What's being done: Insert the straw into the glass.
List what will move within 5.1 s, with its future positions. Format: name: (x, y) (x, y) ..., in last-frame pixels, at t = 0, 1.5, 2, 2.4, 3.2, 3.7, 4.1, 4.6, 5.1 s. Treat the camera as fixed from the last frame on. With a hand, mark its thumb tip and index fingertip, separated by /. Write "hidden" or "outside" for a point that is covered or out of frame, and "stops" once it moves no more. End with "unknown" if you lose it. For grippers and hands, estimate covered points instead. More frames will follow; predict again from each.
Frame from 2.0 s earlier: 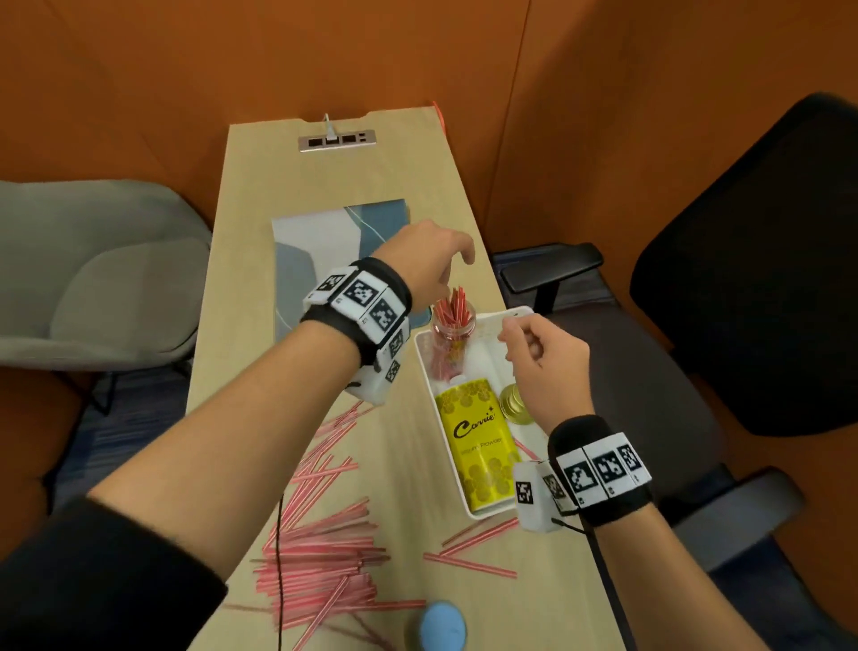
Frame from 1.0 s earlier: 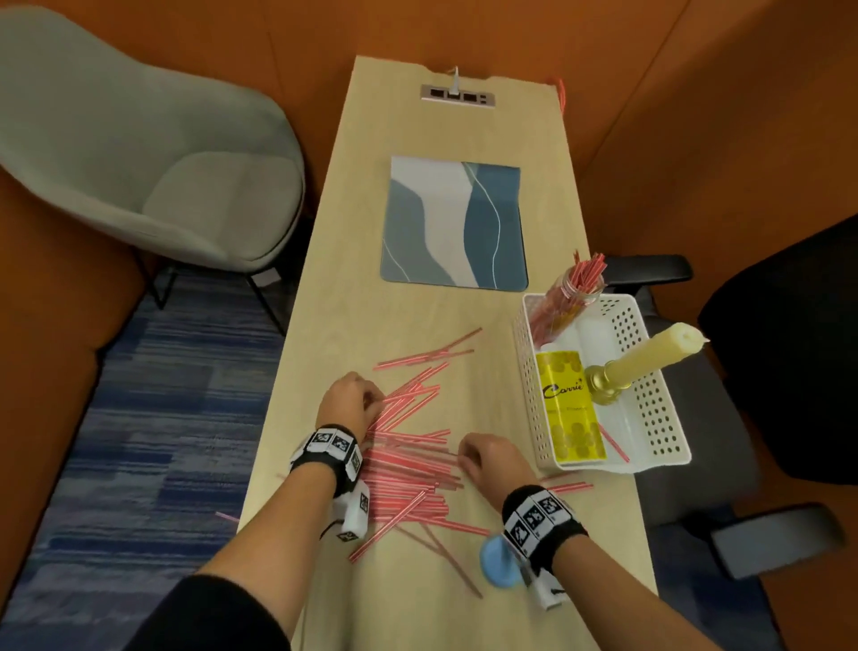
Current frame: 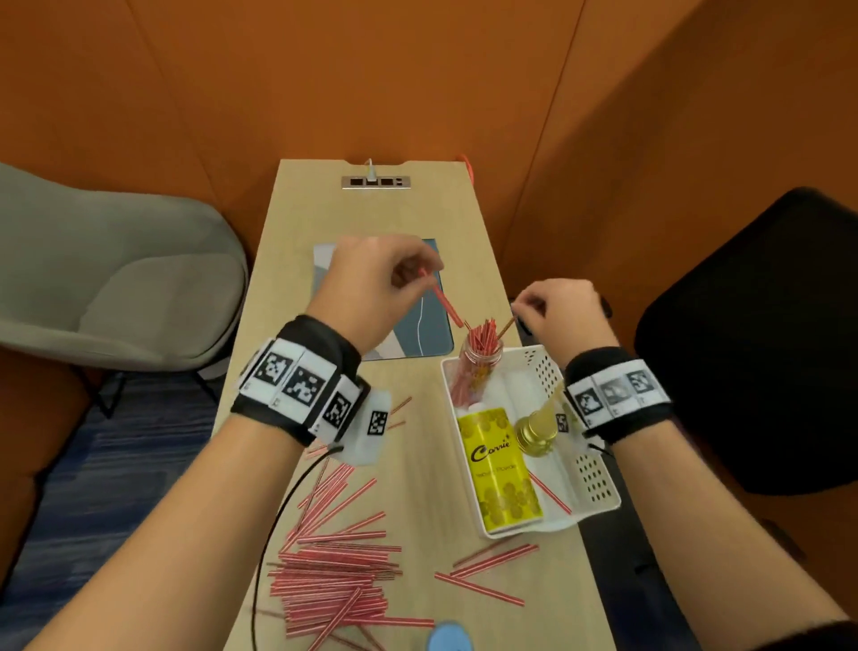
red striped straw: hidden (361, 523) (365, 515) (465, 371) hidden hidden hidden hidden hidden
red striped straw: hidden hidden hidden (345, 433) (489, 305) hidden hidden hidden hidden
red striped straw: hidden hidden hidden hidden hidden hidden hidden (383, 539) (534, 311)
red striped straw: hidden hidden hidden hidden hidden hidden hidden (339, 477) (368, 386)
left hand: (430, 281)/(436, 273) (312, 506)/(309, 502) (302, 484)/(304, 473) (334, 435)/(334, 415) (486, 290)/(503, 265) (413, 373)/(412, 347) (324, 502)/(311, 490) (311, 502)/(311, 502) (357, 380)/(363, 364)
right hand: (515, 301)/(516, 307) (388, 540)/(390, 541) (399, 524)/(396, 524) (493, 339)/(490, 330) (476, 431)/(472, 432) (397, 560)/(393, 541) (388, 545)/(388, 544) (396, 532)/(395, 529) (563, 269)/(553, 288)

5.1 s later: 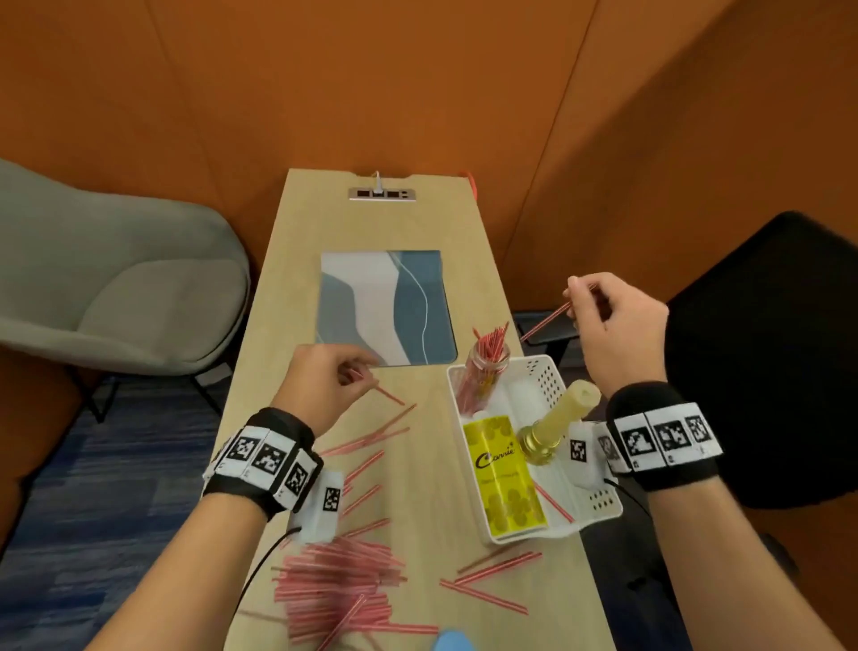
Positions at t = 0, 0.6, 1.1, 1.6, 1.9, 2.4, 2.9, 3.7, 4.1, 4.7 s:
red striped straw: (382, 391) (497, 315) hidden hidden hidden hidden hidden hidden hidden hidden
red striped straw: hidden hidden hidden hidden (352, 529) (420, 391) (527, 323) hidden hidden hidden
red striped straw: hidden hidden hidden (348, 477) (348, 477) (340, 449) (416, 301) hidden hidden hidden
left hand: (371, 384)/(378, 370) (500, 300)/(511, 285) (393, 374)/(393, 362) (314, 519)/(309, 518) (299, 520)/(307, 523) (314, 463)/(328, 457) (389, 305)/(416, 307) (520, 330)/(523, 318) (358, 400)/(364, 400) (311, 523)/(306, 510)
right hand: (574, 281)/(564, 299) (493, 397)/(496, 427) (399, 545)/(392, 525) (381, 533)/(385, 533) (393, 524)/(393, 529) (462, 401)/(456, 388) (540, 307)/(530, 283) (441, 529)/(426, 529) (386, 517)/(377, 495) (386, 508)/(391, 512)

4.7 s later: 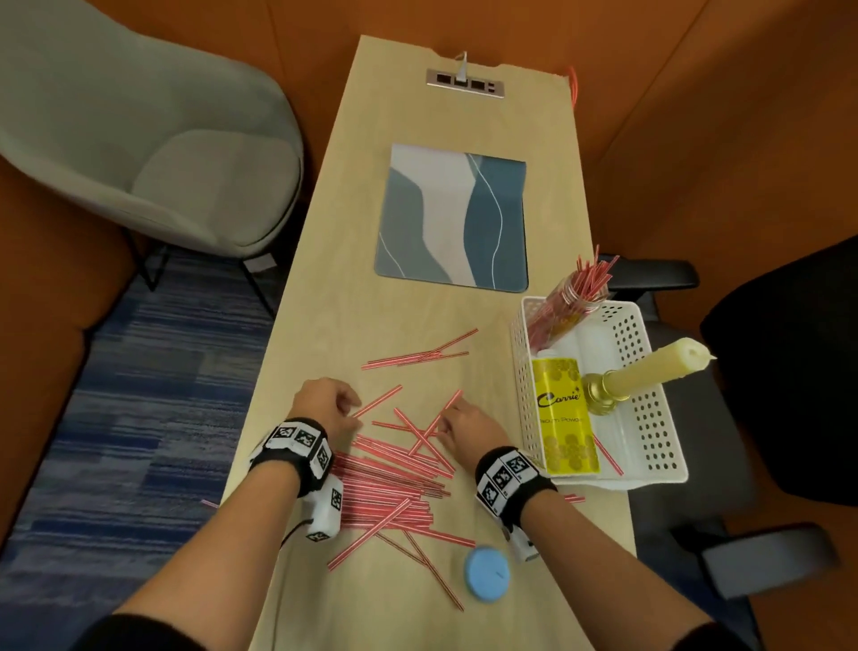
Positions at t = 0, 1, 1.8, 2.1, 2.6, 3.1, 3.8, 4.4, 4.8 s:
red striped straw: (436, 423) (646, 271) hidden hidden hidden hidden hidden hidden hidden
red striped straw: (377, 401) (446, 329) (653, 234) (613, 270) hidden hidden hidden hidden hidden
red striped straw: hidden (435, 414) (435, 414) (435, 414) (435, 414) (434, 406) (701, 240) hidden hidden
red striped straw: hidden hidden hidden hidden hidden (408, 356) (456, 382) (636, 202) (622, 268)
left hand: (365, 423)/(361, 410) (429, 324)/(431, 322) (655, 234)/(667, 218) (634, 297)/(623, 268) (394, 325)/(390, 320) (377, 371)/(380, 375) (438, 375)/(453, 375) (618, 190)/(650, 177) (617, 262)/(634, 256)
right hand: (439, 424)/(443, 428) (700, 247)/(688, 248) (535, 407)/(537, 416) (489, 462)/(487, 466) (464, 413)/(455, 400) (458, 420)/(458, 424) (714, 225)/(721, 201) (605, 341)/(612, 346) (509, 425)/(516, 430)

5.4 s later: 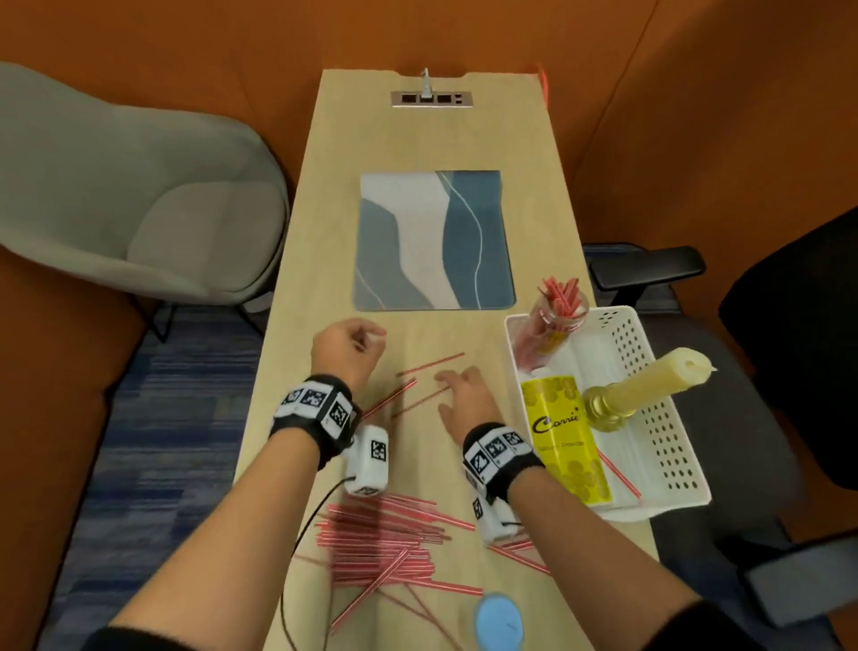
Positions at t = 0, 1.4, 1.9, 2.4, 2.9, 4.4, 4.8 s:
red striped straw: (422, 400) (645, 245) hidden hidden hidden hidden hidden
red striped straw: hidden (466, 276) (604, 227) hidden hidden hidden hidden
red striped straw: (389, 399) (389, 399) (389, 399) (387, 398) (385, 398) (659, 249) hidden
left hand: (385, 337)/(388, 335) (441, 264)/(451, 244) (589, 192)/(617, 169) (620, 296)/(610, 258) (375, 398)/(368, 398) (595, 232)/(600, 238) (572, 282)/(549, 252)
right hand: (445, 407)/(436, 383) (695, 219)/(722, 156) (565, 377)/(580, 384) (481, 468)/(488, 468) (453, 374)/(450, 349) (601, 356)/(618, 362) (459, 514)/(457, 505)

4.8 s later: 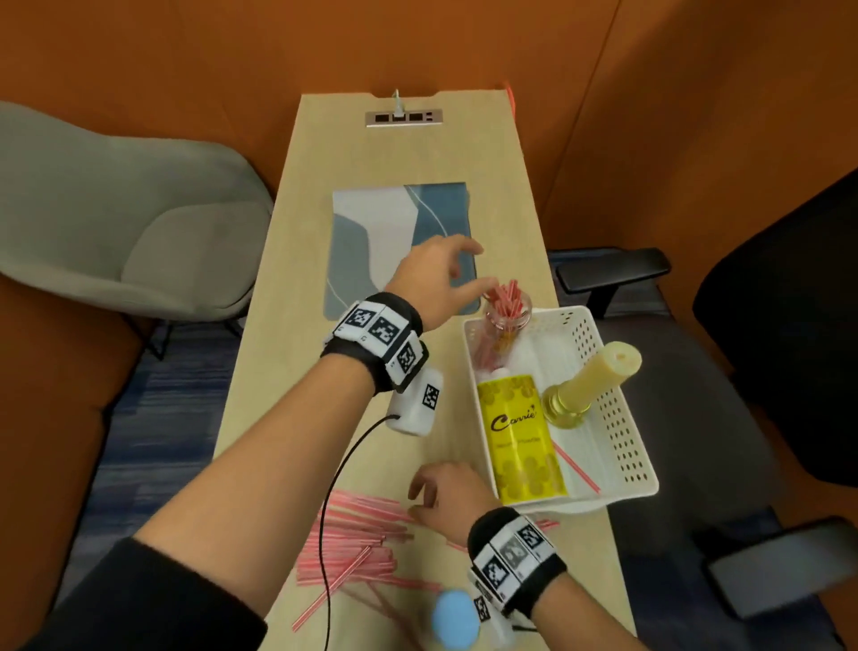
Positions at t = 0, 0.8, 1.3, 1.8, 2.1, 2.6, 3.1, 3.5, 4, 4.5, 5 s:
red striped straw: hidden (387, 503) (408, 478) (569, 246) (537, 294) hidden hidden hidden hidden hidden hidden
red striped straw: hidden (359, 497) (359, 481) (370, 337) (435, 313) (520, 283) hidden hidden hidden hidden hidden
red striped straw: hidden hidden hidden hidden hidden hidden hidden (372, 457) (374, 437) (552, 312) (539, 265)
red striped straw: hidden hidden hidden hidden hidden hidden hidden (363, 483) (357, 467) (354, 372) (455, 187)
left hand: (502, 281)/(485, 254) (333, 504)/(329, 501) (322, 496)/(329, 487) (366, 317)/(374, 294) (462, 207)/(466, 177) (532, 269)/(538, 256) (363, 373)/(371, 368) (329, 493)/(323, 481) (322, 484)/(323, 488) (326, 364)/(336, 355) (421, 166)/(423, 149)
right hand: (414, 508)/(414, 499) (412, 538)/(412, 519) (428, 474)/(413, 463) (600, 220)/(621, 173) (547, 272)/(557, 223) (456, 450)/(458, 452) (407, 467)/(401, 448) (407, 464)/(412, 466) (412, 436)/(402, 429) (567, 242)/(583, 231) (567, 208)/(569, 208)

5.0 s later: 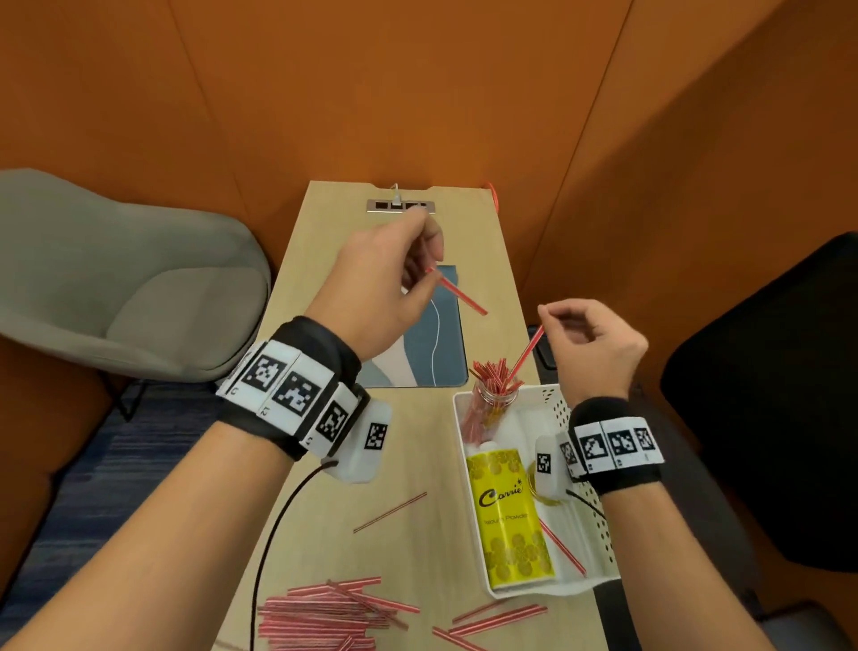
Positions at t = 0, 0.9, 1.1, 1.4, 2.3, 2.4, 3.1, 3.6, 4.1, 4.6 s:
red striped straw: (390, 511) (390, 511) (390, 511) (375, 529) (426, 551) (447, 511) hidden hidden hidden hidden
red striped straw: hidden hidden hidden hidden (363, 563) (360, 533) (480, 296) (514, 356) (547, 374) (547, 374)
left hand: (432, 274)/(436, 263) (520, 355)/(510, 345) (433, 364)/(429, 366) (330, 534)/(332, 535) (333, 576)/(349, 565) (329, 557)/(350, 543) (485, 313)/(489, 305) (524, 360)/(520, 338) (327, 517)/(348, 503) (320, 593)/(317, 586)
right hand: (548, 309)/(550, 308) (411, 540)/(401, 524) (393, 518)/(385, 503) (393, 524)/(395, 527) (423, 541)/(422, 543) (442, 499)/(442, 500) (544, 352)/(548, 337) (578, 383)/(562, 404) (386, 594)/(377, 580) (404, 592)/(401, 594)

